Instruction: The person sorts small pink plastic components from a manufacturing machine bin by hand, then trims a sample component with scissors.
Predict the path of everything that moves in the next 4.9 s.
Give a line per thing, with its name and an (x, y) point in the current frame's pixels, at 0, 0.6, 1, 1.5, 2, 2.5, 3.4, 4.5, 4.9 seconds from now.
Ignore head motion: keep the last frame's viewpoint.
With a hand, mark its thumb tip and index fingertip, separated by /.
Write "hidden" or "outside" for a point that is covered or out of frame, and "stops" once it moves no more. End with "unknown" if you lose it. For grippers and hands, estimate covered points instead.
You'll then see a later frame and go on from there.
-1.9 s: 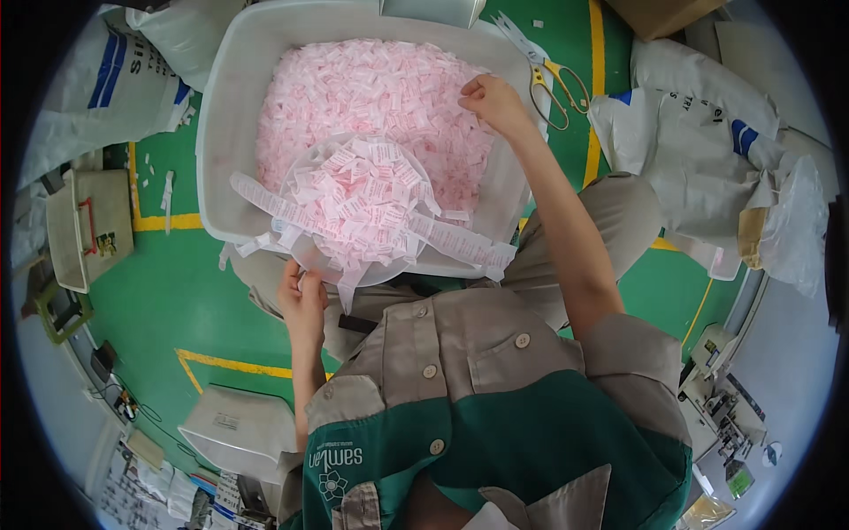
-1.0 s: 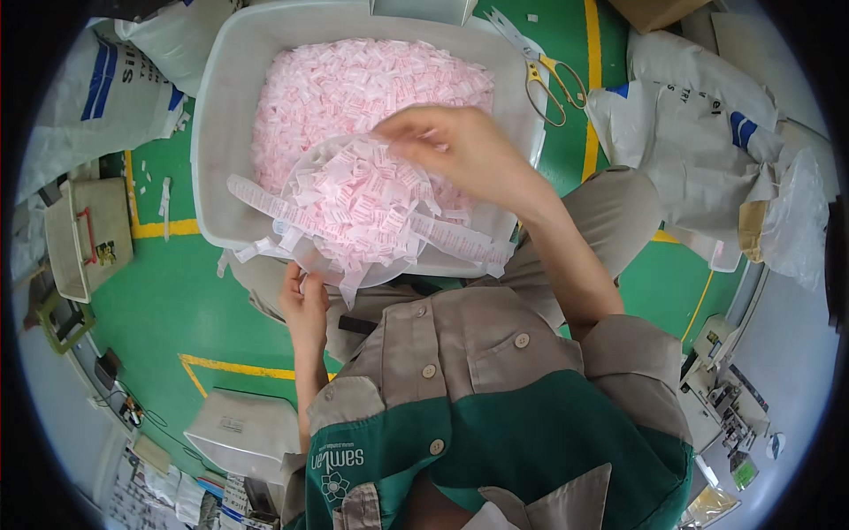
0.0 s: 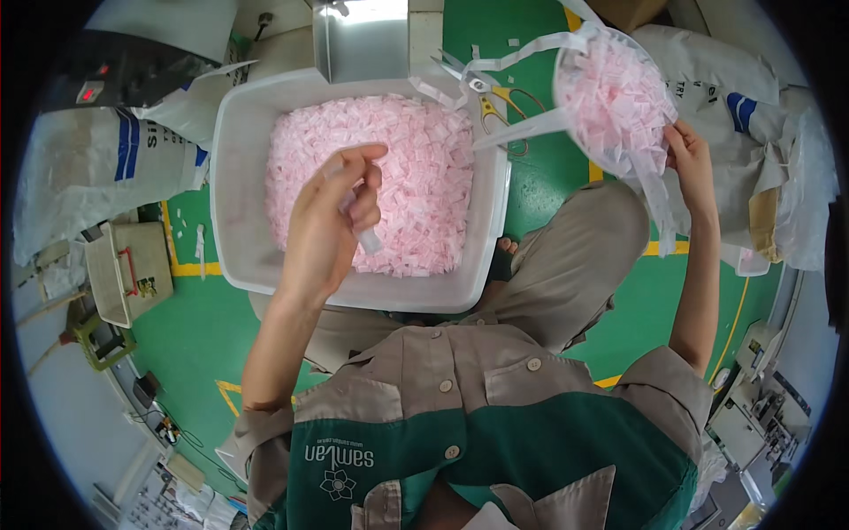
round bowl of pink sachets: (614, 101) (554, 127) (544, 142) stops
crumpled white sachet strip: (358, 219) (517, 45) (399, 147) (382, 174) (370, 195) (332, 242) (264, 266) (269, 259) (267, 259)
left hand: (355, 160)/(384, 153) outside/(531, 3) (423, 129)/(430, 137) (409, 111)/(405, 102) (383, 161)/(383, 166) (353, 224)/(351, 224) (290, 244)/(284, 244) (303, 242)/(299, 242) (303, 241)/(298, 242)
right hand: (663, 127)/(652, 122) (587, 145)/(582, 142) (569, 162)/(571, 156) (646, 137)/(638, 130) (438, 146)/(436, 149) (418, 101)/(430, 107) (414, 108)/(430, 100) (430, 100)/(441, 99) (448, 109)/(460, 106)

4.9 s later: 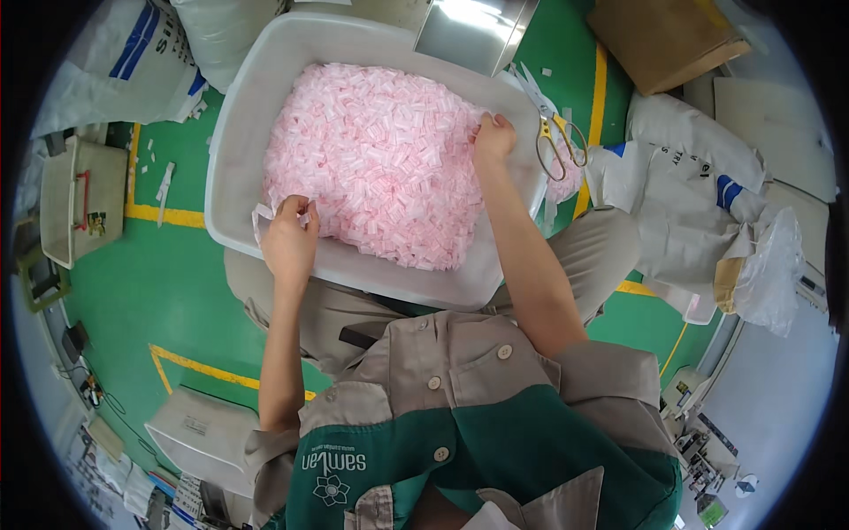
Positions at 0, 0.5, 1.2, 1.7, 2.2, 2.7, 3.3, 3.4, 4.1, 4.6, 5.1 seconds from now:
right hand: (481, 115)/(491, 116) (479, 129)/(478, 133) (478, 126)/(478, 127) (484, 123)/(484, 124) (619, 143)/(619, 142) (483, 150)/(486, 144) (562, 129)/(563, 124) (608, 132)/(610, 130) (482, 159)/(488, 156) (489, 163)/(492, 158) (471, 170)/(480, 162)

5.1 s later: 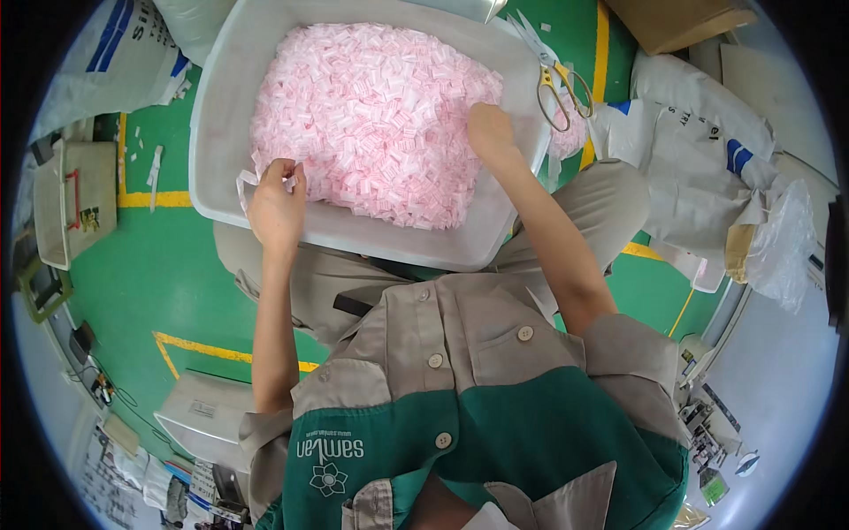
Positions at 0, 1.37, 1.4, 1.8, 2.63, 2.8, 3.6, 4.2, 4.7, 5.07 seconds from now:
crumpled white sachet strip: (247, 180) (245, 183) (245, 182) (245, 183) (245, 182) (245, 182) (246, 181) (245, 182) (242, 177) (208, 165)
right hand: (467, 124)/(477, 116) (481, 112)/(486, 100) (484, 111)/(489, 99) (503, 94)/(515, 105) (504, 114)/(510, 111) (593, 91)/(597, 91) (467, 141)/(469, 134) (586, 108)/(588, 101) (417, 216)/(430, 211) (421, 199)/(434, 177)

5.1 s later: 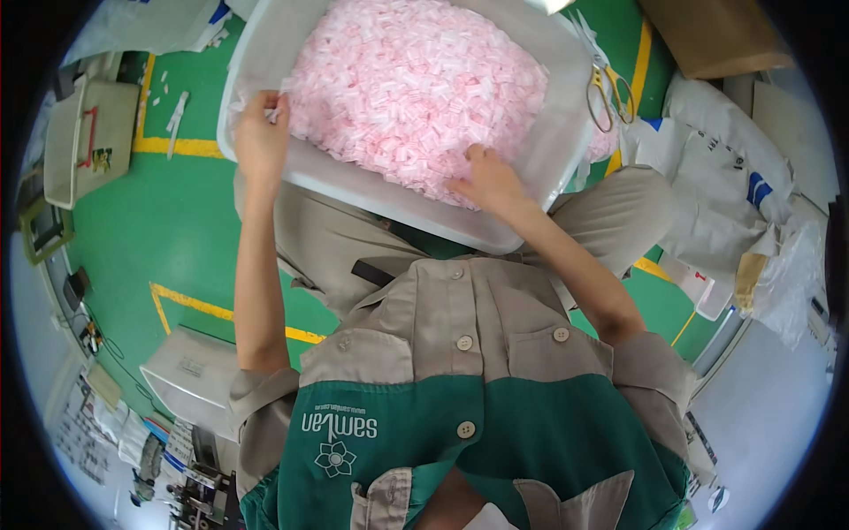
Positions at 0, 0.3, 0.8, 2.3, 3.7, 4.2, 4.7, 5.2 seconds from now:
small handful of sachets: hidden hidden hidden hidden (478, 9) (474, 29) (479, 23) (482, 14)
right hand: (457, 176)/(472, 157) (438, 195)/(435, 179) (417, 159)/(399, 138) (363, 124)/(355, 87) (519, 15)/outside (529, 20)/outside (523, 15)/outside (523, 13)/outside

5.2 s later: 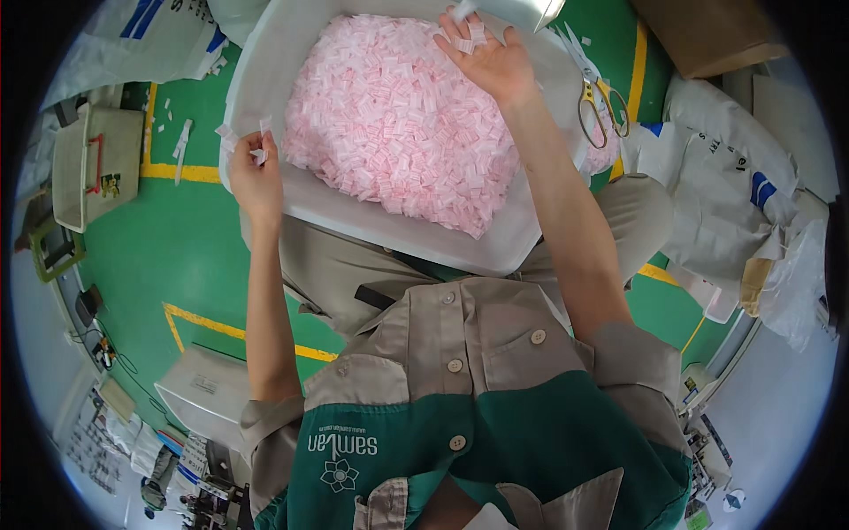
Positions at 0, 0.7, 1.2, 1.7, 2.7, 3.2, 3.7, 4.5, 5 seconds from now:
small handful of sachets: (470, 34) (465, 30) (470, 34) (462, 46) (594, 60) (480, 57) hidden hidden hidden
right hand: (511, 29)/(460, 11) (510, 25)/(463, 9) (509, 25)/(466, 9) (476, 22)/(448, 21) (593, 65)/(593, 58) (468, 59)/(477, 37) (369, 142)/(370, 101) (435, 196)/(449, 145) (427, 159)/(435, 116)

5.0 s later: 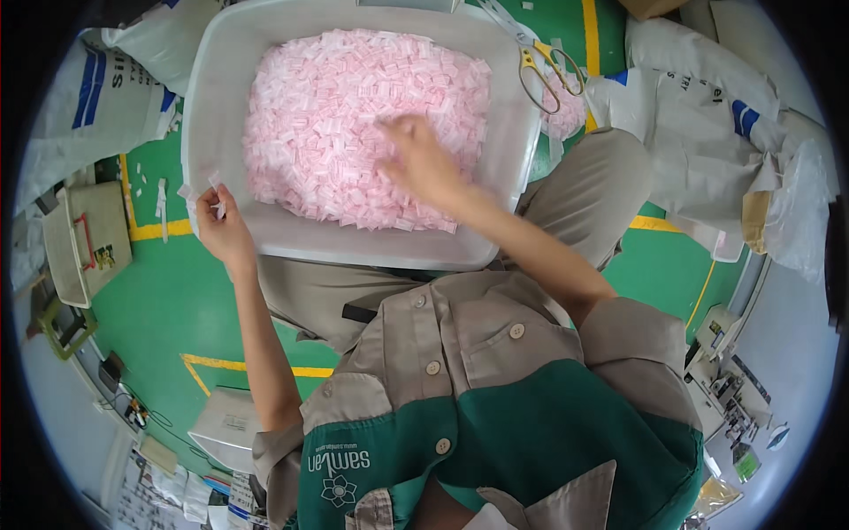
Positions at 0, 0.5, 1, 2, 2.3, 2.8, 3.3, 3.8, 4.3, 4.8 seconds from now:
small pink-white sachet: hidden hidden hidden hidden hidden hidden hidden hidden (276, 69) (340, 117)
right hand: (383, 166)/(380, 121) (358, 134)/(372, 89) (301, 105)/(310, 62) (592, 47)/(599, 38) (369, 46)/(372, 34) (334, 59)/(340, 57) (616, 55)/(620, 46) (272, 45)/(274, 41) (292, 73)/(291, 68) (377, 113)/(370, 101)

